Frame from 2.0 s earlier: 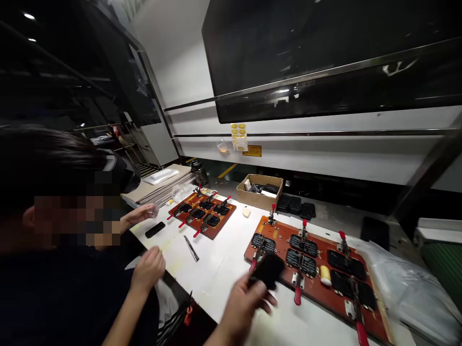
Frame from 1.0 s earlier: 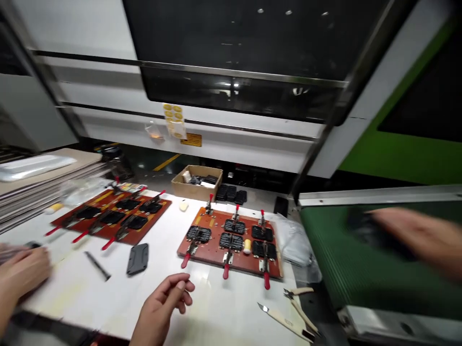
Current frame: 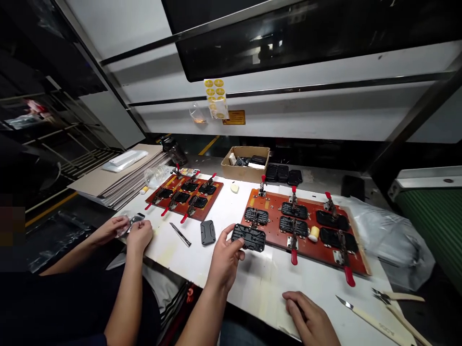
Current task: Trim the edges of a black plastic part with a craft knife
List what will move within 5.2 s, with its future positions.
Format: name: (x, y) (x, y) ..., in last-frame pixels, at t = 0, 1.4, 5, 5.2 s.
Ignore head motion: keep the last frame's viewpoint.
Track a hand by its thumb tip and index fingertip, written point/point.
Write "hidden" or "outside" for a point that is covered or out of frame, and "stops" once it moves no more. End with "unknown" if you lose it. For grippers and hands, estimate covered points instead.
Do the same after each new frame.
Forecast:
black plastic part: (248, 237) (233, 226) (265, 204) (265, 204)
black plastic part: (256, 216) (256, 216) (290, 291) (306, 337)
left hand: (245, 238)/(235, 225) (239, 224)/(233, 217) (268, 281)/(271, 282) (301, 327)/(304, 311)
right hand: (290, 305)/(284, 302) (310, 300)/(302, 291) (319, 314)/(318, 288) (322, 335)/(313, 317)

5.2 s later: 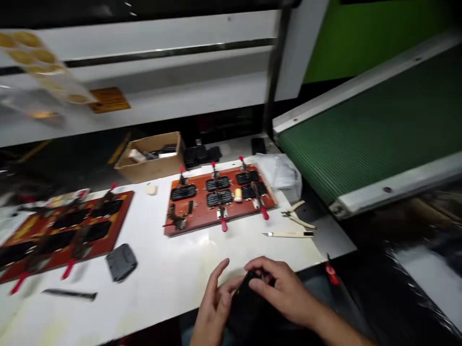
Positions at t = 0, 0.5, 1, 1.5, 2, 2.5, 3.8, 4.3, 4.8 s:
black plastic part: (245, 293) (248, 301) (211, 296) (196, 334) (196, 336) (218, 297) (226, 261) (239, 299) (243, 298)
craft knife with cream handle: (289, 235) (289, 235) (289, 235) (289, 235) (289, 235) (289, 235) (280, 275) (256, 313) (261, 313)
cream-handled cutting pliers: (296, 214) (299, 213) (263, 257) outside (216, 337) (293, 220) (298, 218) stops
left hand: (234, 292)/(239, 272) (244, 297)/(236, 258) (208, 302)/(202, 260) outside/(193, 278) outside/(201, 279) (218, 305)/(211, 265) (229, 273)/(216, 236) (244, 322)/(246, 272) (247, 324)/(250, 273)
right hand: (252, 283)/(244, 273) (303, 219)/(304, 218) (273, 274)/(262, 259) outside outside (294, 224)/(291, 214) (287, 292)/(268, 271) (274, 320)/(248, 303) (276, 317)/(254, 305)

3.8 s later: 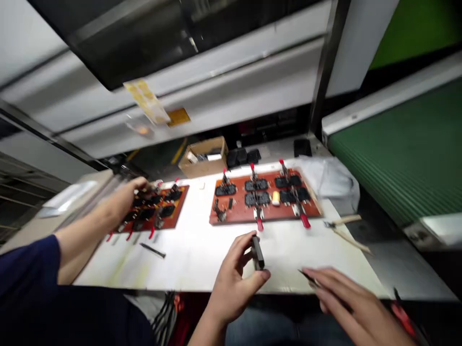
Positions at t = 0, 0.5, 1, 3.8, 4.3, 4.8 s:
black plastic part: (258, 253) (269, 292) (273, 293) (273, 291) stops
craft knife with cream handle: (313, 281) (288, 310) (292, 313) (316, 301) hidden hidden
left hand: (260, 265)/(249, 230) (271, 314)/(275, 269) (274, 317)/(280, 272) (273, 292)/(258, 259) (190, 226)/(208, 223) (289, 320)/(284, 270)
right hand: (319, 301)/(299, 274) (302, 322)/(276, 297) (305, 321)/(282, 301) (298, 312)/(291, 290) unknown

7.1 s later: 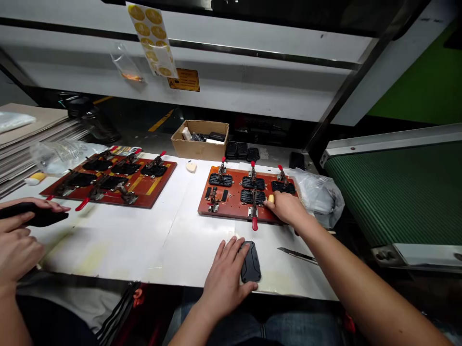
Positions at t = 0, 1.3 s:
small yellow and white roll: (271, 200) (309, 161)
left hand: (249, 283)/(251, 246) (245, 270)/(258, 253)
right hand: (270, 202)/(274, 200) (303, 159)/(301, 162)

